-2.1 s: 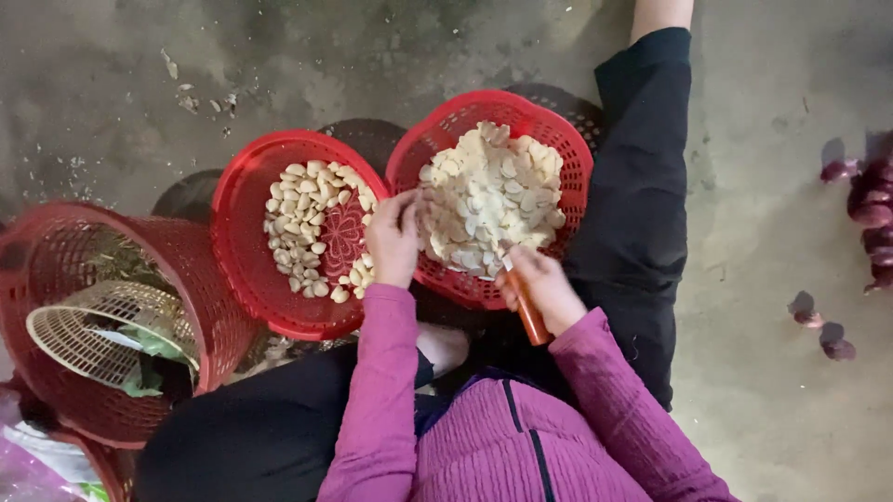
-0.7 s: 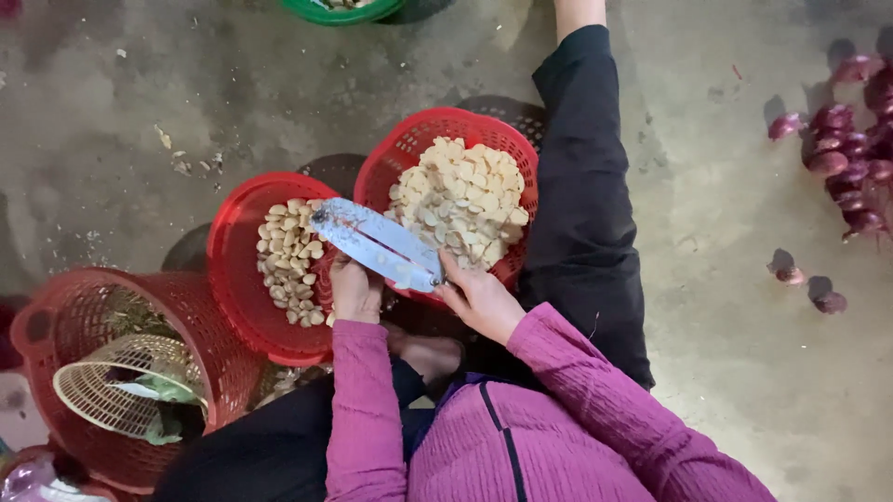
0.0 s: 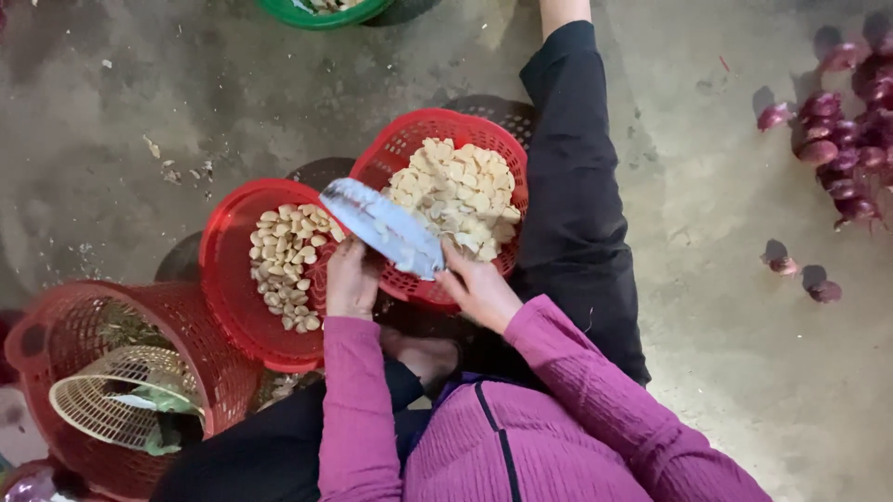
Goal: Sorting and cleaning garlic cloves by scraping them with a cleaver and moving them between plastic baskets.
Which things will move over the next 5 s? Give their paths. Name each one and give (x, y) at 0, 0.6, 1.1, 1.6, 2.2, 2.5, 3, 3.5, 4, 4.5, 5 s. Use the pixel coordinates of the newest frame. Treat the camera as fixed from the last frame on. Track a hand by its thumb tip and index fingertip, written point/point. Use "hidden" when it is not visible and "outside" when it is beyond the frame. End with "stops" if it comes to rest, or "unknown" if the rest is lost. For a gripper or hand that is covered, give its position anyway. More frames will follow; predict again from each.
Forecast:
slotted steel cleaver with wooden handle: (389, 231) (393, 236) (392, 236) (453, 211) (399, 228) (394, 228) (394, 225) (397, 228) (397, 233) (390, 216) (398, 200)
left hand: (355, 224)/(369, 222) (364, 219)/(360, 217) (364, 227)/(357, 224) (320, 256)/(323, 250) (317, 240)/(308, 238) (373, 231)/(365, 220) (350, 219)/(365, 219) (376, 215)/(368, 218) (370, 217)/(357, 212) (366, 193)/(349, 187) (333, 202)/(334, 191)
right hand: (439, 281)/(439, 246) (442, 280)/(447, 242) (444, 283)/(448, 246) (472, 252)/(465, 246) (453, 275)/(452, 247) (449, 273)/(445, 243) (444, 271)/(444, 243) (445, 272)/(445, 242) (448, 272)/(448, 247) (443, 254)/(443, 224) (450, 218)/(468, 201)

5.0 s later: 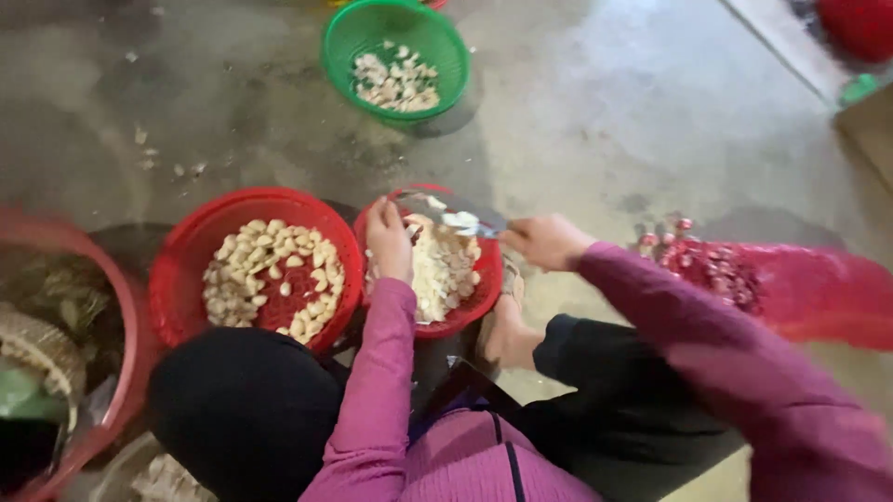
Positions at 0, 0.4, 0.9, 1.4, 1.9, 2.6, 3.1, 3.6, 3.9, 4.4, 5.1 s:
slotted steel cleaver with wooden handle: (458, 219) (462, 261) (460, 231) (447, 244) (431, 230) (434, 220) (439, 215) (429, 231) (436, 228) (431, 233) (441, 238)
left hand: (394, 207)/(387, 204) (316, 268)/(315, 260) (291, 274)/(282, 267) (299, 255)/(289, 242) (386, 221)/(380, 211) (419, 232)/(419, 222) (424, 238)/(424, 230) (413, 239)/(415, 233) (409, 223)/(414, 225) (401, 229)/(395, 225) (362, 240)/(357, 228)
right hand: (504, 238)/(507, 238) (499, 275)/(509, 296) (489, 261)/(495, 255) (482, 285)/(481, 281) (474, 273)/(472, 260) (478, 268)/(475, 254) (479, 266)/(475, 238) (477, 276)/(471, 245) (478, 275)/(475, 246) (476, 279)/(473, 246) (480, 282)/(478, 254)

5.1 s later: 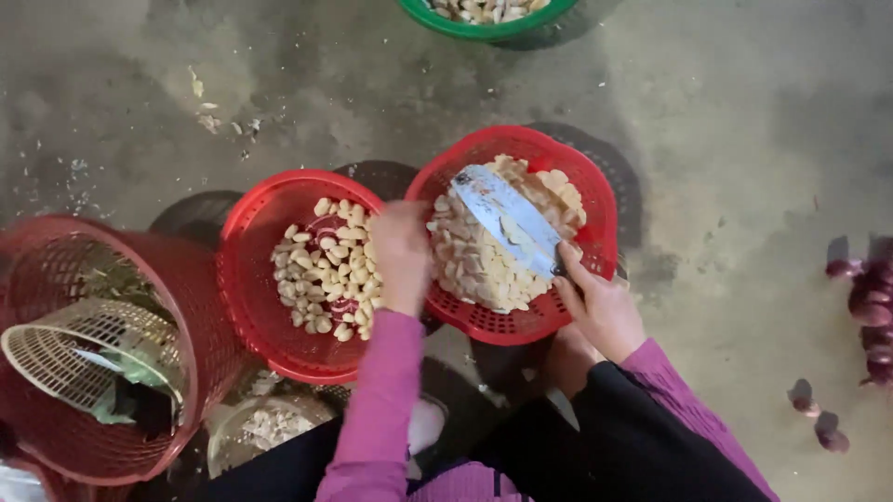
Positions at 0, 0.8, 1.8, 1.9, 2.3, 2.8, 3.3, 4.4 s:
slotted steel cleaver with wooden handle: (512, 224) (544, 221) (490, 219) (493, 216) (506, 198) (497, 212) stops
left hand: (417, 222)/(411, 208) (330, 209)/(318, 216) (482, 230)/(479, 223) (483, 231)/(482, 224) (483, 225)/(480, 219) (476, 211)/(479, 203) (463, 204)/(468, 204) (449, 239)/(452, 227)
right hand: (559, 286)/(559, 248) (572, 261)/(562, 258) (548, 280)/(545, 237) (548, 278)/(545, 238) (553, 273)/(550, 233) (549, 280)/(547, 240) (550, 274)/(548, 236) (550, 273)/(550, 238)

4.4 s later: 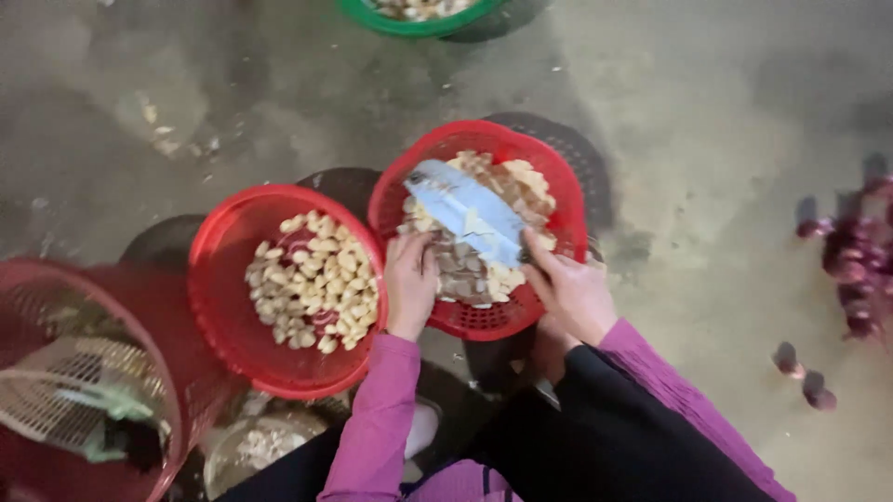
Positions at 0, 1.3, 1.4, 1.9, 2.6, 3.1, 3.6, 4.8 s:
slotted steel cleaver with wooden handle: (472, 215) (449, 224) (449, 218) (459, 216) (460, 223) (463, 221) (465, 223) (476, 209)
left hand: (424, 247)/(427, 235) (421, 221)/(418, 210) (423, 221)/(423, 211) (438, 222)/(430, 207) (428, 215)/(410, 200) (432, 219)/(421, 200) (432, 219)/(429, 205) (303, 233)/(296, 226)

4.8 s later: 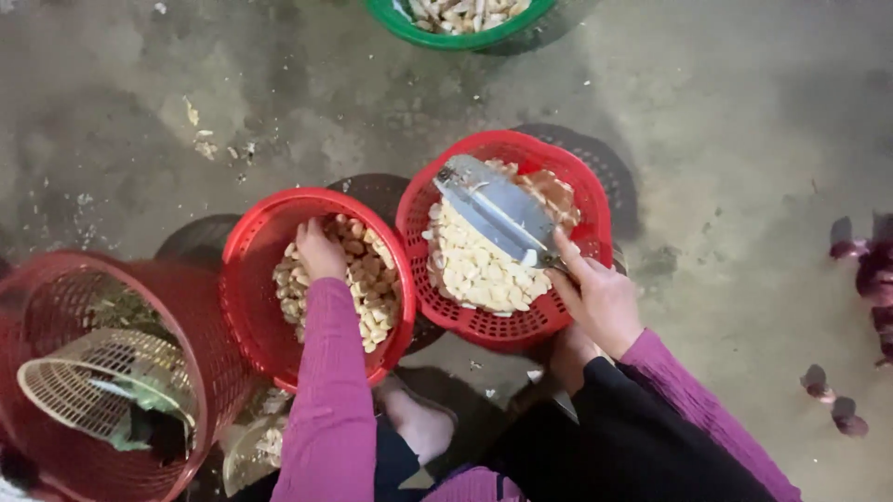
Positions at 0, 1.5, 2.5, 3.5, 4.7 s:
slotted steel cleaver with wooden handle: (502, 213) (487, 210) (484, 224) (503, 210) (480, 206)
left hand: (331, 230)/(324, 223) (470, 228)/(472, 224) (453, 215)/(442, 196) (355, 219)/(345, 216) (444, 208)/(442, 202)
right hand: (551, 276)/(556, 235) (547, 278)/(543, 238) (545, 280)/(538, 243) (554, 273)/(553, 238) (536, 273)/(529, 238)

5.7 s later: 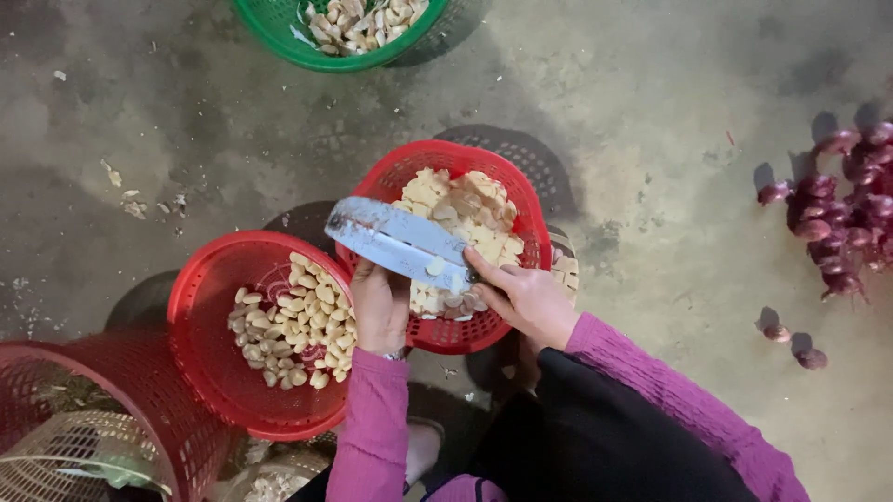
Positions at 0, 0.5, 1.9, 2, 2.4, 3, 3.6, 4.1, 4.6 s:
slotted steel cleaver with wooden handle: (406, 245) (407, 246) (426, 245) (424, 244) (421, 248) (433, 244) (435, 233) (400, 263) (401, 247)
left hand: (386, 250)/(385, 244) (406, 254)/(402, 246) (393, 243)/(390, 228) (393, 242)/(385, 229) (390, 243)/(374, 228) (406, 242)/(389, 237) (319, 268)/(306, 263) (383, 268)/(378, 258) (400, 278)/(404, 262)
right hand: (479, 290)/(465, 252) (484, 289)/(470, 251) (491, 287)/(480, 252) (491, 287)/(480, 252) (489, 291)/(477, 255) (499, 285)/(487, 252) (497, 284)/(487, 249) (477, 307)/(467, 270) (472, 302)/(470, 263)

